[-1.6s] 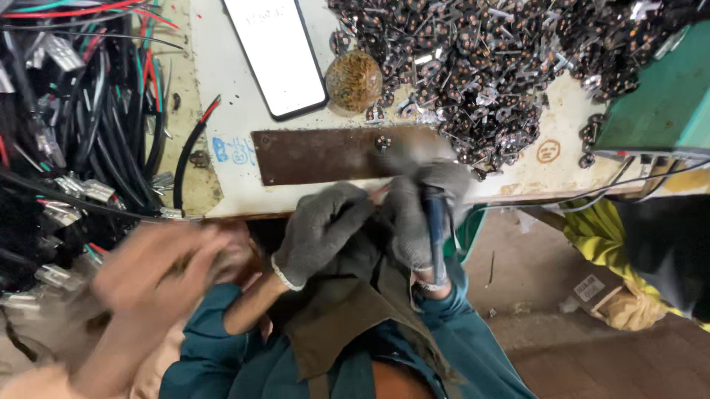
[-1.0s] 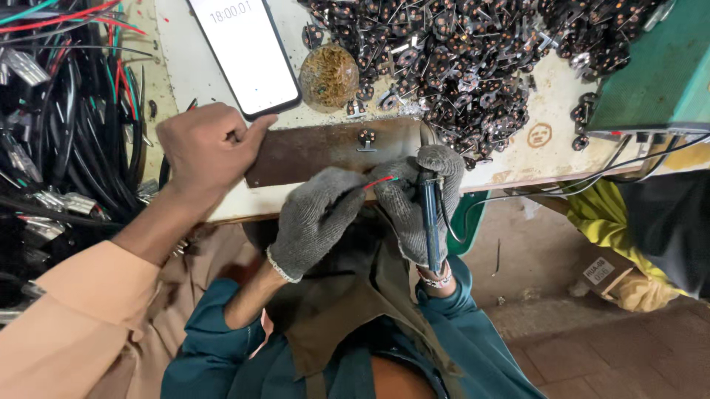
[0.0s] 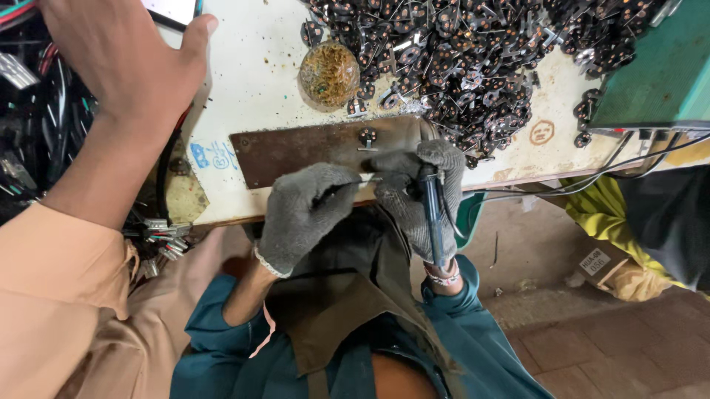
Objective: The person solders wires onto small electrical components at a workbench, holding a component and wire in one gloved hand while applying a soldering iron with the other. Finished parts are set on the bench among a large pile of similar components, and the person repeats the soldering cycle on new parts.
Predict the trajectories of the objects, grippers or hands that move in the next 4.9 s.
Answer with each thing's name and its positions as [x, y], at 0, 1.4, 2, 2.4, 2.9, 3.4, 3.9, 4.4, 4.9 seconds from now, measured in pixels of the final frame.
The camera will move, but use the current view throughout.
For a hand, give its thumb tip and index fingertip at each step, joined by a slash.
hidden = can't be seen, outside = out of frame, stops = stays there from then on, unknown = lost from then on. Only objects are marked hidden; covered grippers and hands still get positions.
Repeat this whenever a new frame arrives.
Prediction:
blue-handled soldering iron: [432, 199] [387, 190] [407, 209] [410, 211] [407, 215] [412, 210] [401, 212] [451, 189] [430, 229]
black cable with red and green wires: [336, 188] [312, 168] [330, 175] [329, 178] [316, 188] stops
small round black switch component: [367, 136] [353, 149] [354, 150] [357, 152] [357, 153] [357, 151] [356, 150] [357, 150] [354, 160]
left hand: [352, 193]/[351, 180] [332, 161]/[327, 155] [347, 167]/[343, 154] [348, 168]/[343, 154] [357, 166]/[351, 154] [357, 166]/[350, 156] [355, 167]/[349, 158] [354, 161]/[346, 159] [350, 171]/[349, 167]
right hand: [381, 185]/[413, 160] [351, 166]/[381, 153] [381, 191]/[391, 180] [383, 195]/[389, 187] [383, 190]/[381, 187] [384, 192]/[389, 184] [375, 191]/[379, 186] [428, 184]/[420, 177] [409, 197]/[408, 195]

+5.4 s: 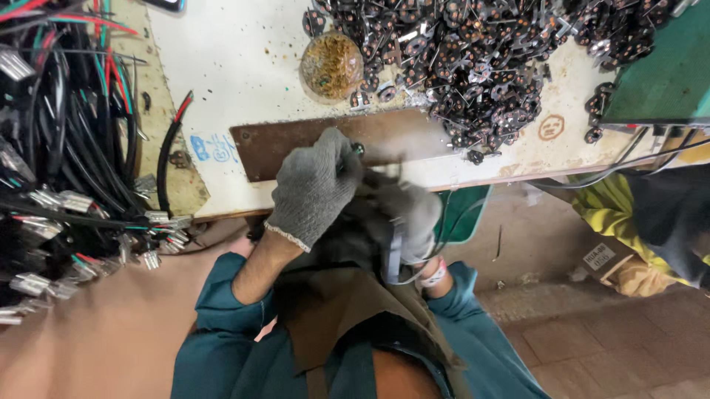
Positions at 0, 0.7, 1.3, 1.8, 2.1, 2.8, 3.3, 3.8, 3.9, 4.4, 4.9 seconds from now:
blue-handled soldering iron: [397, 227] [406, 205] [424, 199] [420, 196] [427, 195] [438, 193] [425, 195] [398, 190] stops
black cable with red and green wires: [333, 175] [348, 179] [347, 173] [344, 173] [345, 176] [273, 135] [293, 156] [340, 171] [341, 169] stops
small round black switch component: [357, 150] [357, 144] [366, 152] [368, 150] [372, 155] [273, 86] [306, 112] [360, 157] [359, 157] [368, 158] [365, 153]
left hand: [354, 155]/[343, 155] [360, 159]/[342, 153] [356, 174]/[353, 162] [358, 173]/[353, 162] [362, 176]/[361, 160] [301, 123]/[304, 119] [317, 132]/[310, 127] [347, 173]/[343, 163] [347, 168]/[343, 157] [358, 174]/[358, 161] [355, 163]/[352, 153]
right hand: [363, 192]/[370, 186] [363, 185]/[385, 170] [377, 179]/[417, 156] [375, 177]/[394, 163] [378, 176]/[422, 157] [397, 167]/[423, 162] [383, 161]/[401, 164] [364, 173]/[385, 162] [363, 171]/[384, 160] [364, 178]/[389, 157] [367, 175]/[392, 152]

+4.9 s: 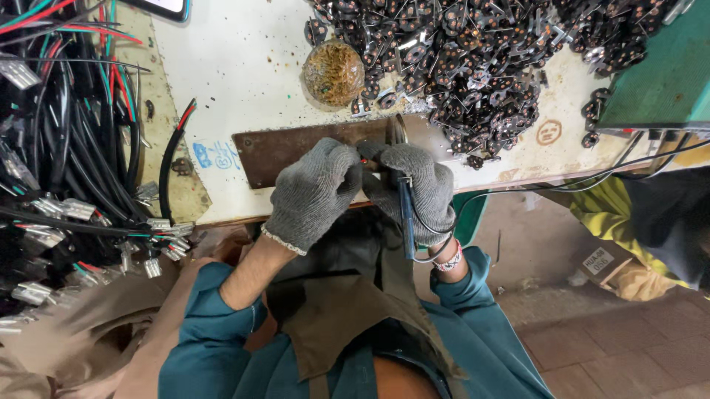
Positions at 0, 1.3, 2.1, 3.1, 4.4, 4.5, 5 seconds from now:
blue-handled soldering iron: [404, 194] [411, 219] [405, 225] [425, 211] [441, 225] [420, 204] [439, 191]
black cable with red and green wires: [346, 174] [343, 180] [344, 184] [318, 173] [346, 180] [348, 181] [348, 191]
small round black switch component: [365, 160] [361, 159] [360, 163] [335, 155] [361, 161] [363, 164] [393, 179]
small round black switch component: [387, 100] [387, 100] [387, 100] [371, 144] stops
left hand: [355, 169]/[352, 160] [358, 172]/[352, 166] [359, 174]/[350, 172] [331, 172]/[324, 164] [357, 173]/[352, 167] [360, 181]/[353, 168] [317, 199]/[324, 177]
right hand: [368, 181]/[392, 159] [389, 198]/[389, 194] [379, 213]/[383, 204] [381, 177]/[392, 167] [391, 191]/[401, 181] [382, 182]/[390, 174] [407, 157]/[436, 155]

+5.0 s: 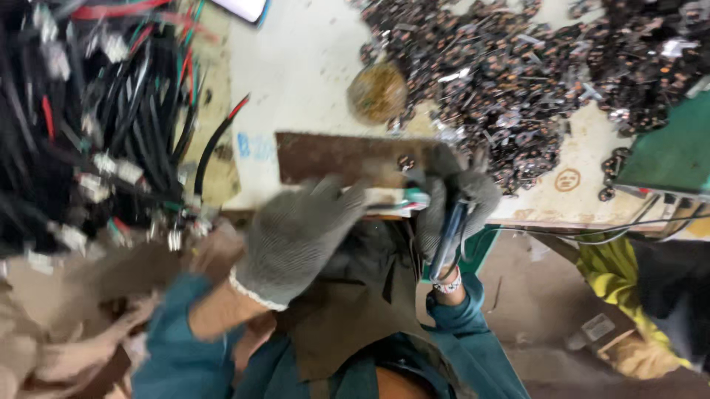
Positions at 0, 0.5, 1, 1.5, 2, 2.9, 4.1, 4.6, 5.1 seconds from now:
blue-handled soldering iron: [457, 219] [450, 216] [444, 214] [456, 253] [485, 249] [442, 236] [465, 238] [442, 220] [434, 245]
black cable with red and green wires: [209, 150] [209, 150] [211, 138] [305, 172] [386, 244] [368, 209] [346, 201] [338, 157] [359, 189]
small round black switch component: [406, 163] [406, 163] [406, 163] [406, 163] [406, 163] [406, 163] [406, 163] [406, 163] [386, 174]
left hand: [341, 207]/[352, 187] [223, 143]/[208, 139] [223, 130]/[213, 133] [346, 155]/[354, 146] [371, 251]/[377, 239] [376, 220]/[376, 205] [370, 195]/[362, 186] [361, 148]/[353, 145] [374, 188]/[374, 176]
right hand: [431, 182]/[460, 185] [429, 183]/[453, 186] [430, 185]/[447, 184] [425, 211]/[433, 207] [437, 211]/[437, 204] [390, 216]/[404, 205] [412, 200]/[449, 200] [406, 190]/[427, 183] [400, 218]/[426, 210]

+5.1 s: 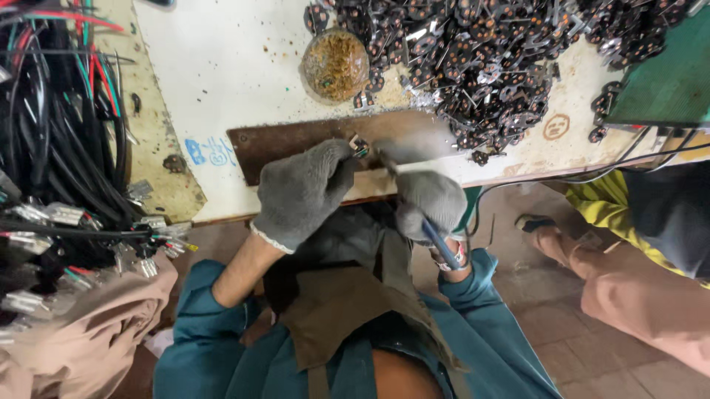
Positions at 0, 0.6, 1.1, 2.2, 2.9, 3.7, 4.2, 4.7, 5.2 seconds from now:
blue-handled soldering iron: [422, 215] [417, 209] [421, 209] [409, 213] [408, 217] [485, 221] [425, 186] [387, 222] [424, 196]
black cable with red and green wires: [331, 175] [334, 175] [335, 177] [320, 185] [319, 189] [314, 188] [315, 188] [331, 178] [331, 189]
left hand: [349, 165]/[346, 152] [351, 167]/[347, 152] [352, 171]/[347, 157] [360, 173]/[352, 151] [360, 185]/[352, 155] [350, 170]/[348, 157] [353, 170]/[348, 158] [351, 155]/[343, 152] [348, 193]/[346, 182]
right hand: [382, 191]/[408, 179] [383, 197]/[401, 182] [387, 200]/[400, 183] [390, 191]/[390, 185] [390, 208]/[391, 195] [451, 193]/[464, 175] [399, 167]/[406, 156] [363, 199]/[367, 182] [369, 188]/[398, 162]

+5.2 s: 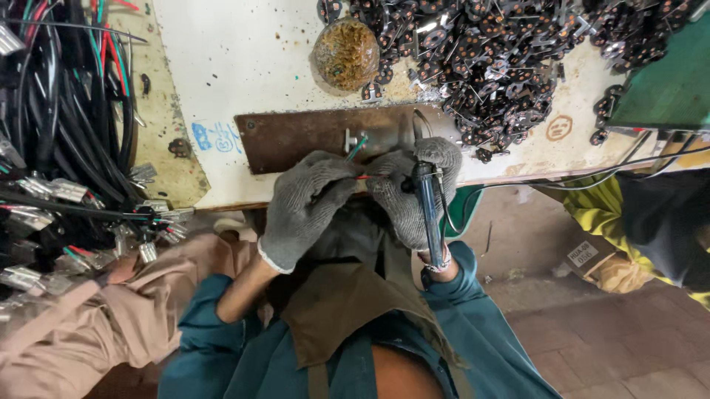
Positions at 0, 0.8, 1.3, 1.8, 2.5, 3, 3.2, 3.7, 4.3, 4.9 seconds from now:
blue-handled soldering iron: [427, 194] [423, 185] [421, 196] [442, 190] [439, 197] [432, 190] [413, 199] [412, 191] [409, 189] [421, 215]
black cable with red and green wires: [335, 183] [328, 170] [331, 169] [331, 191] [299, 166] [296, 110] [317, 181] [347, 168] stops
small round black switch component: [352, 141] [348, 126] [362, 139] [363, 146] [302, 96] [292, 36] [340, 137] [370, 149] stops
left hand: [352, 187]/[350, 176] [349, 167]/[347, 160] [356, 167]/[353, 167] [352, 187]/[349, 177] [333, 145]/[324, 139] [326, 88]/[316, 86] [346, 174]/[343, 165] [360, 163]/[357, 153] [363, 157]/[359, 150] [361, 154]/[357, 147]
right hand: [373, 184]/[402, 158] [381, 163]/[373, 150] [377, 179]/[400, 162] [384, 179]/[391, 167] [385, 168]/[391, 157] [396, 161]/[395, 148] [380, 164]/[392, 159] [376, 165]/[392, 157] [370, 170]/[381, 151] [390, 194]/[410, 178]

